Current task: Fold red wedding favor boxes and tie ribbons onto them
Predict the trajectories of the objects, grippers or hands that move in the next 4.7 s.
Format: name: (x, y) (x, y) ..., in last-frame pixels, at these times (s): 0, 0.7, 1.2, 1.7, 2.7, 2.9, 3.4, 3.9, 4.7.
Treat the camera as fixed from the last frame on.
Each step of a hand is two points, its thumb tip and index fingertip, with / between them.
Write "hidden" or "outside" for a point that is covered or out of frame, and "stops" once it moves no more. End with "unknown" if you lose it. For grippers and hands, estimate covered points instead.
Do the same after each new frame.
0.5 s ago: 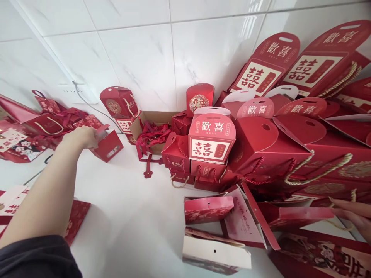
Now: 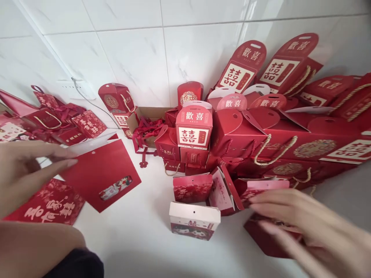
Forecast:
cream and red favor box with cartoon couple: (194, 221) (194, 221) (194, 221) (194, 221) (194, 221) (194, 221) (194, 221) (201, 220) (183, 208)
red favor box with pink blossom pattern: (192, 188) (192, 188) (192, 188) (192, 188) (192, 188) (192, 188) (192, 188) (206, 192) (164, 172)
dark red ribbon strap: (146, 154) (146, 154) (145, 156) (165, 147) outside outside (200, 269) (223, 273) outside
right hand: (258, 234)/(241, 215) (236, 246)/(231, 256) (229, 255)/(237, 274) (240, 275)/(231, 260) (240, 239)/(235, 236) (239, 234)/(238, 241) (246, 235)/(240, 225) (265, 244)/(253, 239) outside

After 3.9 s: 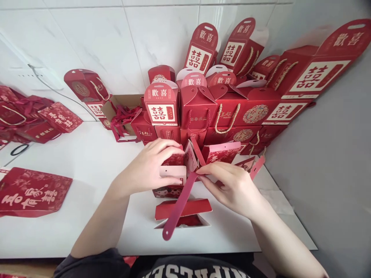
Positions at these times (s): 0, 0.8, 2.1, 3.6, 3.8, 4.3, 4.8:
plain red favor box with small window: (184, 214) (184, 214) (166, 195) (172, 185) (171, 185) (170, 190) (171, 189)
cream and red favor box with cartoon couple: (170, 181) (154, 173) (141, 162) stops
red favor box with pink blossom pattern: (173, 158) (136, 146) stops
dark red ribbon strap: (180, 205) (237, 245) (295, 229) (181, 217) (180, 216) (173, 215) (182, 210)
left hand: (180, 178)/(184, 156) (158, 174)/(183, 174) (155, 174)/(155, 181) (166, 178)/(173, 174) (166, 180)/(173, 176) (166, 181)/(174, 177) (170, 187)/(176, 180)
right hand: (205, 178)/(197, 177) (232, 213)/(233, 211) (229, 196)/(227, 195) (181, 187)/(175, 186) (179, 187)/(173, 186) (179, 184)/(173, 182) (182, 182)/(180, 183)

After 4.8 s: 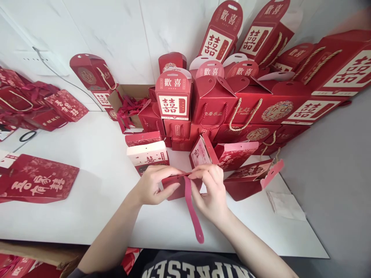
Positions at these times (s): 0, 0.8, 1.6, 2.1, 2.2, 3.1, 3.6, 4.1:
plain red favor box with small window: (180, 186) (181, 190) (181, 191) (182, 195) (182, 196) (184, 175) (180, 180) (180, 181)
dark red ribbon strap: (192, 208) (189, 162) (180, 174) (175, 185) (176, 185) (181, 164) (173, 162) (174, 165)
left hand: (179, 183)/(185, 177) (179, 183)/(174, 182) (176, 185)/(169, 179) (177, 187)/(171, 183) (178, 188)/(172, 181) (180, 173)/(183, 172) (175, 170)/(177, 172) (176, 174)/(177, 171)
right hand: (192, 180)/(191, 180) (198, 160)/(185, 150) (185, 174)/(180, 182) (181, 185)/(180, 185) (182, 187)/(182, 187) (188, 170)/(185, 173) (186, 174)/(183, 165) (187, 170)/(185, 172)

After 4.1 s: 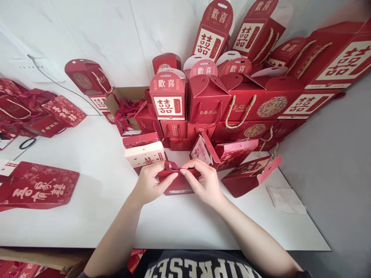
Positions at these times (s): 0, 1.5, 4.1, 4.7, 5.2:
plain red favor box with small window: (179, 181) (179, 180) (23, 167) (38, 162) (38, 162)
dark red ribbon strap: (172, 166) (178, 166) outside (1, 147) (1, 147)
left hand: (174, 174)/(175, 171) (179, 178)/(179, 169) (67, 160)/(55, 166) (120, 119)/(116, 116) (118, 120)/(117, 117)
right hand: (184, 170)/(182, 172) (185, 173)/(185, 168) (190, 187)/(183, 187) (184, 186)/(177, 185) (183, 185)/(176, 184)

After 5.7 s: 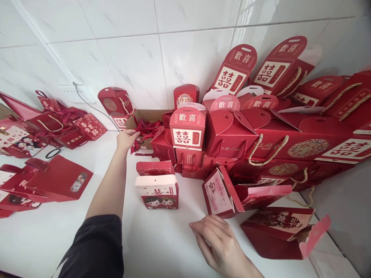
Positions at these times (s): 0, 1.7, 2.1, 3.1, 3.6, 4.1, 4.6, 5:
dark red ribbon strap: (137, 137) (121, 116) (256, 224) (218, 193) (263, 204) (247, 190) (250, 186) (249, 185)
left hand: (139, 133)/(137, 134) (103, 123)/(99, 117) (209, 209)/(216, 210) (225, 214)/(209, 215) (226, 218)/(211, 216) (229, 210)/(221, 185) (213, 192)/(230, 183) (214, 188)/(225, 183)
right hand: (199, 233)/(191, 229) (201, 231)/(192, 229) (223, 232)/(213, 200) (234, 214)/(222, 212) (227, 219)/(225, 221) (228, 206)/(225, 210) (225, 200)/(223, 191) (220, 191)/(216, 189)

